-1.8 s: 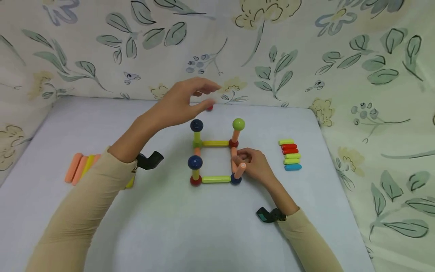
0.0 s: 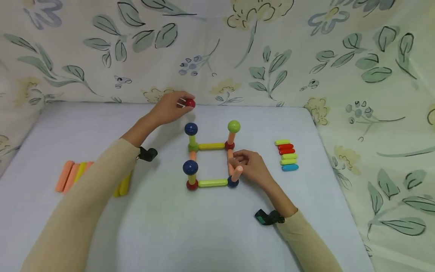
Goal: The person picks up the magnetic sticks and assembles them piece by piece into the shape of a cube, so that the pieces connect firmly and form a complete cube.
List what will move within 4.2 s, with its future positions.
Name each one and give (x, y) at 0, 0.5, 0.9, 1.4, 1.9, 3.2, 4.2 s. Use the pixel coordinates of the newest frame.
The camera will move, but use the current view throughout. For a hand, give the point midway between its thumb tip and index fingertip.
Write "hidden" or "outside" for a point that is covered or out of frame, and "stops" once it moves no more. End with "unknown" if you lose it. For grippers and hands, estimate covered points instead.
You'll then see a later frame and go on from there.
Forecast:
red ball: (190, 104) (200, 108) (232, 149) (242, 166) (244, 170) stops
long yellow stick: (125, 184) (125, 184) (125, 184) (125, 184) (125, 184) (125, 184) (139, 177)
left hand: (192, 103) (202, 111) (236, 154) (247, 171) (248, 173) (125, 171) (140, 174)

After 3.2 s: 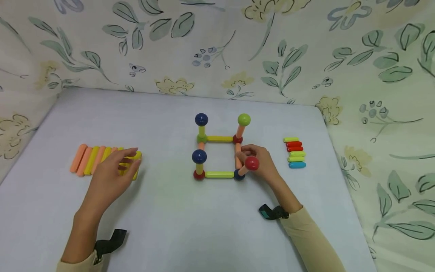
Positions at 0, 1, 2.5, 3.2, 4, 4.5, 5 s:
long yellow stick: (137, 165) (152, 163) (220, 153) stops
left hand: (137, 158) (150, 162) (212, 158) (215, 156) (214, 156) (204, 154) (202, 152)

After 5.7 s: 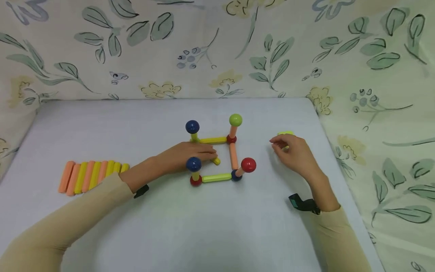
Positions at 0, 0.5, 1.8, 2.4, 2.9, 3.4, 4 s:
short blue stick: (292, 160) (291, 161) (238, 153) (227, 165) stops
right hand: (273, 146) (290, 163) (236, 151) (223, 163) stops

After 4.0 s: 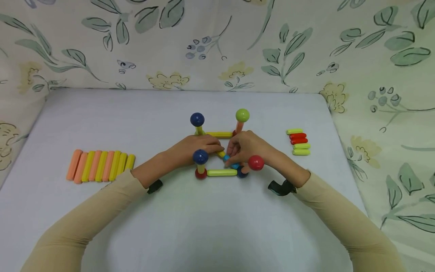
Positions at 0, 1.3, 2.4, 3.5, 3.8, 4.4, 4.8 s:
long yellow stick: (130, 163) (130, 163) (135, 164) (178, 151) (187, 147) (196, 149) (197, 150)
left hand: (216, 152) (175, 153) (137, 162) (178, 140) (187, 138) (196, 145) (197, 148)
right hand: (227, 161) (238, 149) stops

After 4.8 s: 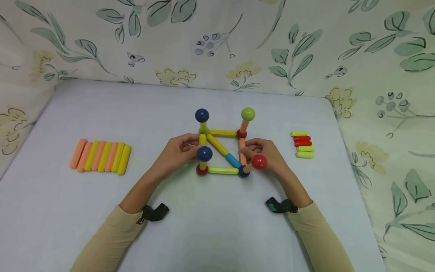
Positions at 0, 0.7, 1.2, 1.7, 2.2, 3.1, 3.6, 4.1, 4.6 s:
short lime stick: (304, 154) (304, 154) (304, 154) (304, 154) (304, 156) (248, 131) (213, 126) (207, 127) (208, 128)
right hand: (243, 148) (242, 148) (245, 148) (296, 151) (304, 158) (248, 132) (215, 126) (209, 127) (209, 127)

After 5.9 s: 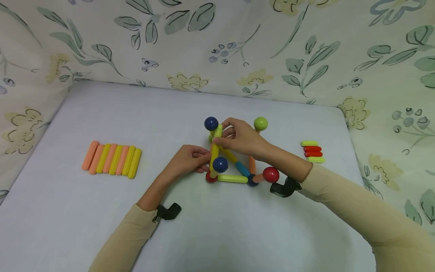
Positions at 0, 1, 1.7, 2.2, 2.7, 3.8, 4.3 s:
left hand: (211, 157) (210, 157) (209, 156) (210, 152) (206, 133) (215, 130) (216, 132)
right hand: (216, 137) (212, 143) (211, 143) (212, 143) (213, 144) (212, 140) (225, 141)

